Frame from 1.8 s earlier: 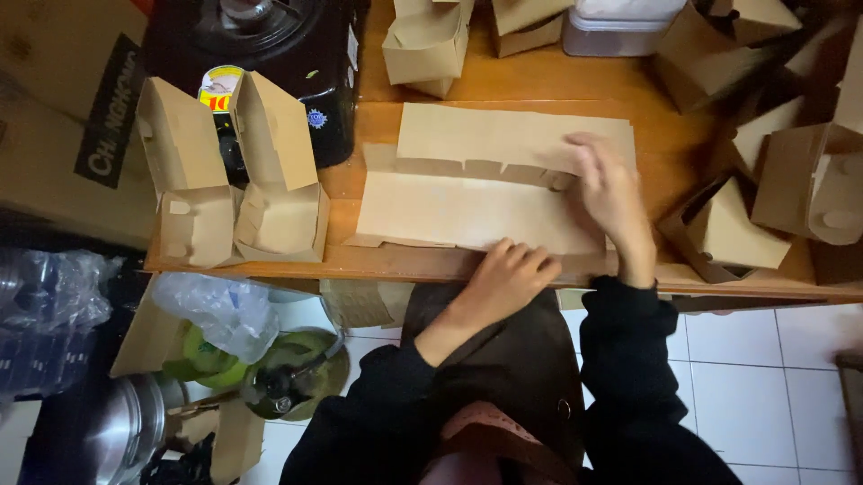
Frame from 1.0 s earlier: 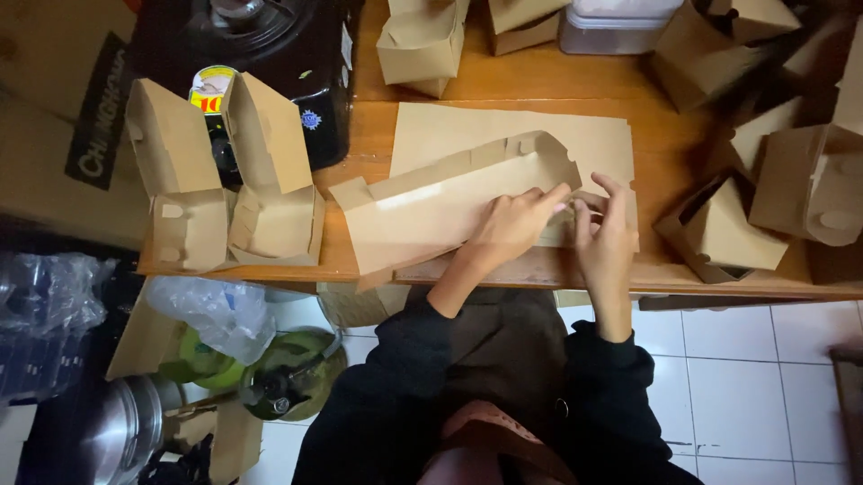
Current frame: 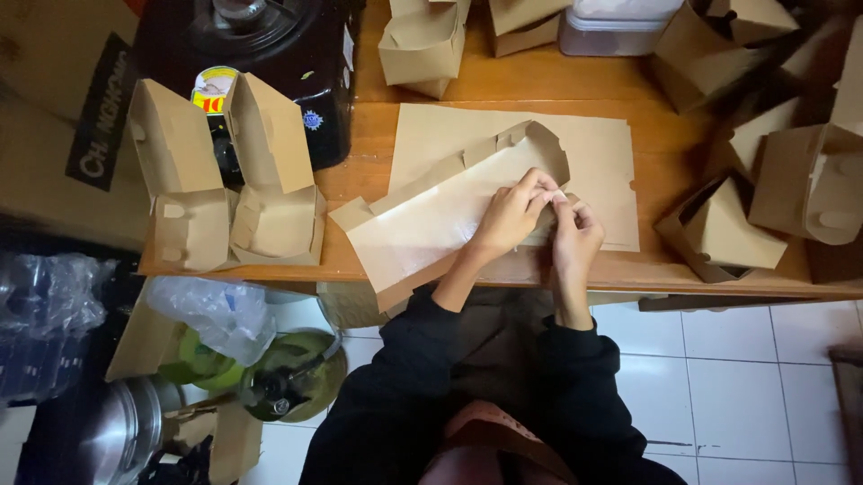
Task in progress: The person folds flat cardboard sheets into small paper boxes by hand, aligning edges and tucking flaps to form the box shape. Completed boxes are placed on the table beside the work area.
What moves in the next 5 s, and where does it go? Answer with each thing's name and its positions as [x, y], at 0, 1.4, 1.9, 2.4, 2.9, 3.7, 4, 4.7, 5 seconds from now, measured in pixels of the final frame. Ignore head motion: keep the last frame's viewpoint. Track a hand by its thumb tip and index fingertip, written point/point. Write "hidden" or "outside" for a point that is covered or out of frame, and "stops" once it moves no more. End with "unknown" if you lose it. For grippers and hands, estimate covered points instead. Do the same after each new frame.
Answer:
brown cardboard clamshell box blank: [450, 210] [448, 207] [445, 208] [446, 202] [486, 178] [507, 169] [498, 157] [475, 151] [463, 150]
left hand: [547, 195]/[553, 187] [541, 185]/[559, 179] [540, 184]/[559, 173] [540, 198]/[548, 190] [504, 231]/[508, 190] [507, 234]/[505, 228] [504, 231]/[499, 223] [504, 190]/[495, 188] [499, 189]/[485, 169]
right hand: [558, 198]/[557, 212] [559, 196]/[561, 201] [551, 198]/[556, 194] [553, 201]/[565, 177] [577, 209]/[588, 209] [557, 180]/[550, 196] [545, 180]/[566, 170] [505, 217]/[516, 219] [520, 198]/[515, 208]

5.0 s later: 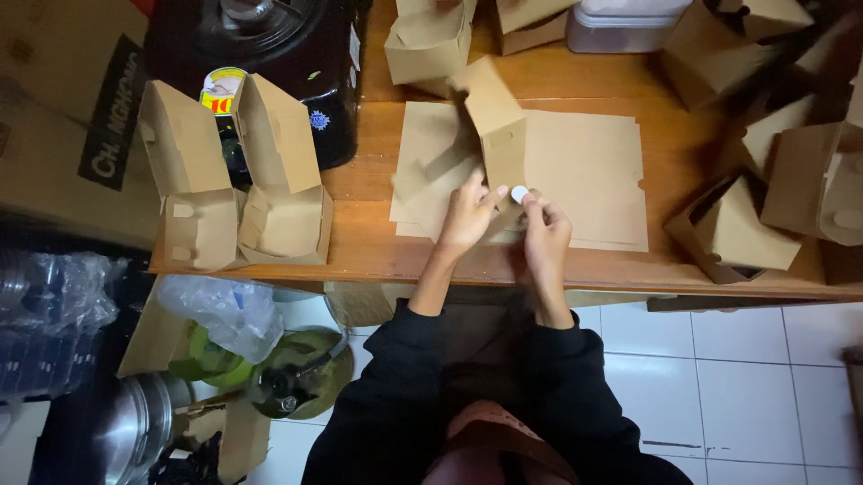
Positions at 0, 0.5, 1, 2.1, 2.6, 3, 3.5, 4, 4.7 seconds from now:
brown cardboard clamshell box blank: [468, 148] [466, 157] [466, 158] [467, 158] [467, 154] [469, 152] [476, 155] [521, 168] [489, 150]
left hand: [504, 188]/[490, 168] [502, 194]/[496, 179] [508, 192]/[503, 182] [505, 200]/[506, 188] [510, 194]/[511, 181] [516, 202]/[507, 186] [507, 205]/[502, 202] [483, 182]/[479, 198] [522, 225]/[518, 205]
right hand: [525, 196]/[520, 207] [522, 192]/[523, 203] [521, 194]/[522, 205] [519, 193]/[523, 190] [520, 193]/[524, 189] [520, 193]/[524, 185] [545, 196]/[541, 190] [582, 158]/[570, 150] [539, 169]/[546, 173]

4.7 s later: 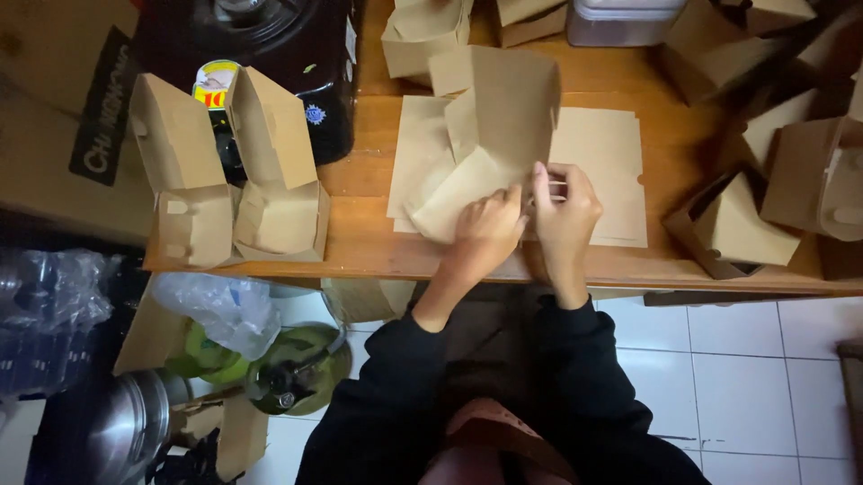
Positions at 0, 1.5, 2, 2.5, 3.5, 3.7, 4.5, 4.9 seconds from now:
left hand: [521, 221]/[517, 201] [521, 188]/[523, 166] [514, 198]/[513, 192] [502, 182]/[495, 177] [507, 183]/[503, 172] [507, 183]/[504, 175] [511, 180]/[514, 174] [508, 176]/[513, 171]
right hand: [538, 165]/[545, 169] [531, 186]/[557, 153] [562, 153]/[561, 161] [535, 191]/[556, 205] [530, 185]/[530, 179] [525, 184]/[527, 182] [522, 184]/[519, 177] [518, 183]/[520, 180]

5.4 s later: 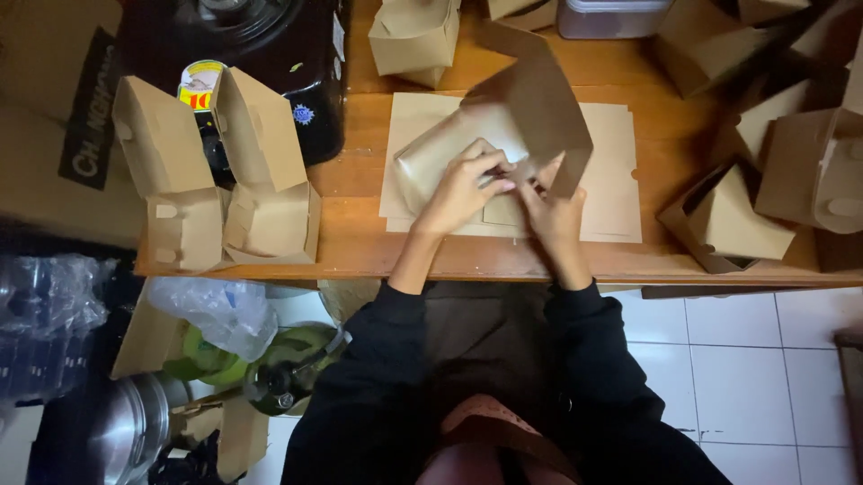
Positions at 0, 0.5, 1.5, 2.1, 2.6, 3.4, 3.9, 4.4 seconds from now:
brown cardboard clamshell box blank: [499, 131] [474, 122] [473, 125] [472, 127] [483, 139] [488, 152] [467, 145] [471, 157]
left hand: [510, 186]/[510, 173] [514, 173]/[509, 158] [511, 178]/[502, 173] [511, 187]/[501, 145] [501, 196]/[506, 156] [522, 144]/[527, 132] [504, 167]/[505, 160] [512, 175]/[504, 173]
right hand: [522, 176]/[528, 172] [520, 171]/[547, 144] [519, 166]/[533, 157] [531, 163]/[525, 165] [511, 184]/[555, 146] [496, 182]/[542, 153] [489, 189]/[534, 175] [525, 177]/[530, 171]

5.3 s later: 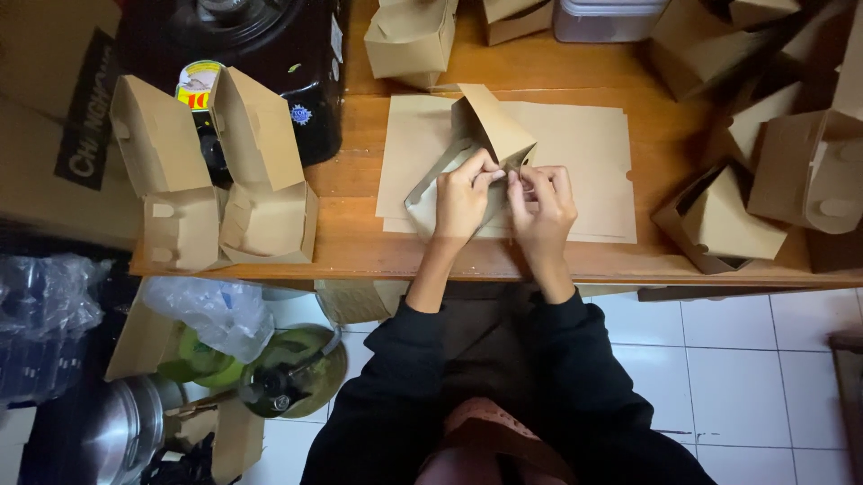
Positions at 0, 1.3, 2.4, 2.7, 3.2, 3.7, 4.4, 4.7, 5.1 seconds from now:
left hand: [502, 169]/[500, 171] [521, 174]/[531, 166] [507, 172]/[511, 170] [511, 175]/[517, 172] [508, 175]/[517, 162] [505, 172]/[514, 162] [507, 170]/[515, 157] [513, 171]/[510, 151] [515, 173]/[503, 162]
right hand: [517, 174]/[517, 174] [535, 175]/[541, 171] [524, 173]/[529, 172] [522, 174]/[527, 173] [522, 177]/[529, 173] [523, 174]/[530, 169] [519, 172]/[525, 167] [521, 167]/[522, 160] [527, 184]/[513, 168]

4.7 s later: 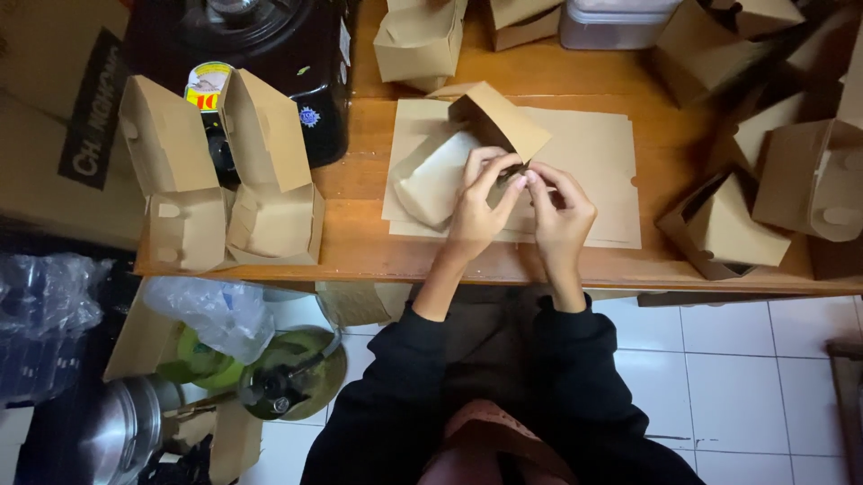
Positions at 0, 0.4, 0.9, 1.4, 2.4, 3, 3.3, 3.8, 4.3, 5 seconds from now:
brown cardboard clamshell box blank: [469, 150] [473, 157] [487, 156] [491, 154] [517, 161] [513, 166] [492, 157] [476, 156] [473, 147] [476, 145]
left hand: [522, 178]/[519, 158] [524, 180]/[511, 169] [537, 191]/[530, 183] [538, 189]/[519, 192] [524, 244]/[530, 226] [488, 212]/[479, 219] [491, 185]/[475, 191] [460, 187]/[476, 180] [485, 178]/[475, 168] [487, 178]/[483, 172]
right hand: [529, 174]/[531, 167] [536, 192]/[522, 175] [583, 186]/[599, 170] [571, 189]/[577, 175] [533, 199]/[535, 192] [543, 202]/[549, 200] [521, 207]/[524, 202] [511, 201]/[512, 198] [507, 184]/[514, 187] [502, 180]/[509, 185]

